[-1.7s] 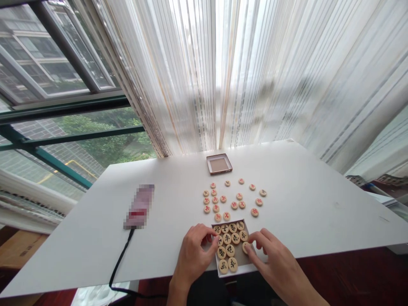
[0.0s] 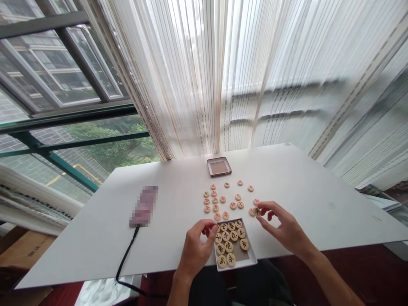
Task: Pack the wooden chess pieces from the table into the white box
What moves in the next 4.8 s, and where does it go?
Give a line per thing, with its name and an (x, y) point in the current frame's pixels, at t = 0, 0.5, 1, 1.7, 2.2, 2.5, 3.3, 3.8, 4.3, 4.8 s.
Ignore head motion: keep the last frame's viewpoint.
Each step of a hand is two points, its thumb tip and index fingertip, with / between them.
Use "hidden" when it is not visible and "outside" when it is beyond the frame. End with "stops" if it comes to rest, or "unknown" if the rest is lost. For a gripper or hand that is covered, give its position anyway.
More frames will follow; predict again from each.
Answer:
round wooden chess piece with black character: (257, 211) (239, 230) (239, 229) (240, 223) (228, 222) (230, 231) (229, 237) (228, 237) (230, 242) (233, 243)
left hand: (217, 226)/(218, 227) (238, 230)/(239, 228) (239, 231)/(241, 227) (238, 225)/(241, 219) (233, 227)/(232, 217) (232, 237)/(235, 231) (233, 243)/(238, 235) (230, 244)/(234, 233) (233, 249)/(235, 237) (235, 251)/(237, 240)
right hand: (261, 216)/(257, 206) (242, 237)/(237, 228) (245, 235)/(239, 226) (248, 229)/(244, 229) (248, 228)/(246, 228) (247, 240)/(246, 243) (246, 244)/(243, 245) (246, 245)/(238, 246) (246, 245)/(241, 245) (246, 245)/(244, 245)

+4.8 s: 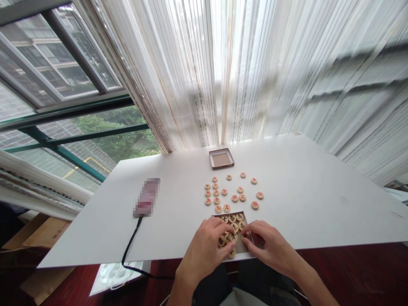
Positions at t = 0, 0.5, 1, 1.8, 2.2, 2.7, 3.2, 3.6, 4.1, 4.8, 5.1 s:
left hand: (234, 244)/(237, 234) (236, 245)/(241, 235) (239, 245)/(242, 236) (239, 242)/(240, 238) (225, 236)/(228, 228) (225, 237)/(229, 218) (227, 248)/(231, 224) (225, 247)/(229, 227) (224, 245)/(229, 228) (221, 247)/(227, 229) (219, 241)/(226, 227)

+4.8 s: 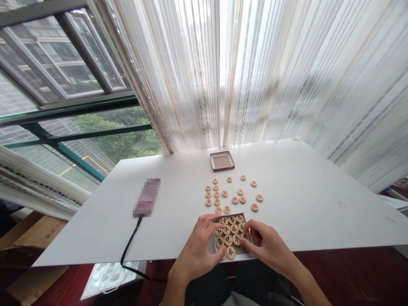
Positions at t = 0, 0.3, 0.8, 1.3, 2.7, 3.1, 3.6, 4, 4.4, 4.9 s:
round wooden chess piece with black character: (229, 179) (229, 179) (229, 179) (229, 179) (232, 218) (242, 221) (243, 221) (244, 221) (244, 217) (245, 217)
left hand: (221, 247)/(228, 229) (220, 241)/(227, 228) (217, 232)/(220, 227) (213, 210)/(215, 210) (238, 222)/(239, 212) (244, 227)/(244, 216) (242, 227)/(245, 218) (234, 225)/(237, 218) (213, 218)/(215, 217) (215, 223)/(216, 221)
right hand: (243, 237)/(248, 239) (243, 237)/(248, 240) (243, 236)/(249, 243) (267, 204)/(265, 202) (253, 218)/(250, 214) (246, 224)/(244, 219) (245, 227)/(242, 219) (246, 226)/(241, 217) (247, 224)/(245, 216) (247, 222)/(245, 214)

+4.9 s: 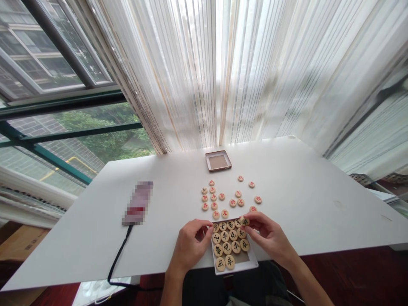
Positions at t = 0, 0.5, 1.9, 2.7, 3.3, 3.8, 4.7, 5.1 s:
round wooden chess piece with black character: (245, 222) (246, 222) (272, 229) (256, 229) (240, 256) (243, 261) (249, 257) (249, 257)
left hand: (212, 229)/(213, 227) (211, 230)/(214, 228) (211, 229)/(214, 227) (210, 226)/(210, 226) (215, 232)/(214, 234) (215, 233)/(215, 233) (214, 232)/(215, 233) (206, 222)/(208, 216)
right hand: (246, 228)/(244, 218) (247, 226)/(245, 222) (275, 230)/(273, 227) (261, 233)/(257, 227) (242, 259)/(244, 262) (244, 257)/(245, 263) (257, 248)/(246, 248) (261, 224)/(256, 222)

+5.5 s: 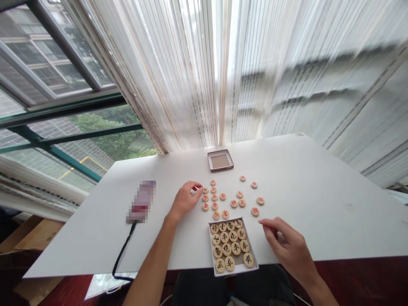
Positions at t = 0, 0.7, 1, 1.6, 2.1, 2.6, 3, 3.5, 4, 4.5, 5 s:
round wooden chess piece with black character: (205, 190) (201, 185) (200, 185) (234, 224) (237, 226) (241, 223) stops
left hand: (202, 189)/(203, 188) (203, 187)/(203, 184) (203, 187)/(202, 184) (235, 231)/(235, 216) (239, 234)/(240, 219) (213, 238)/(217, 231) (213, 236)/(216, 231) (213, 235)/(217, 231) (213, 235)/(217, 231) (212, 236)/(216, 231) (233, 238)/(236, 232)
right hand: (265, 227)/(259, 225) (264, 226)/(259, 224) (266, 222)/(262, 221) (244, 231)/(239, 221) (244, 232)/(239, 222) (244, 231)/(241, 218) (253, 226)/(245, 220) (248, 228)/(243, 218) (248, 228)/(243, 220) (246, 231)/(243, 217) (246, 232)/(244, 215)

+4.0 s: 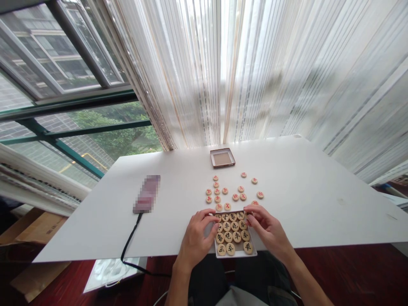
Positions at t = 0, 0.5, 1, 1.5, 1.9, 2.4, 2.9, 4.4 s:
round wooden chess piece with black character: (247, 213) (246, 212) (245, 215) (242, 215) (235, 214) (241, 223) (234, 234) (237, 248)
left hand: (216, 225)/(220, 220) (216, 225)/(219, 220) (236, 225)/(239, 220) (244, 215)/(244, 212) (235, 215)/(234, 206) (244, 227)/(251, 216) (235, 243)/(241, 229) (235, 254)/(240, 252)
right hand: (249, 217)/(245, 211) (248, 219)/(244, 208) (247, 221)/(246, 206) (249, 222)/(244, 213) (249, 221)/(245, 215) (247, 221)/(246, 219) (248, 230)/(246, 233) (249, 259)/(242, 246)

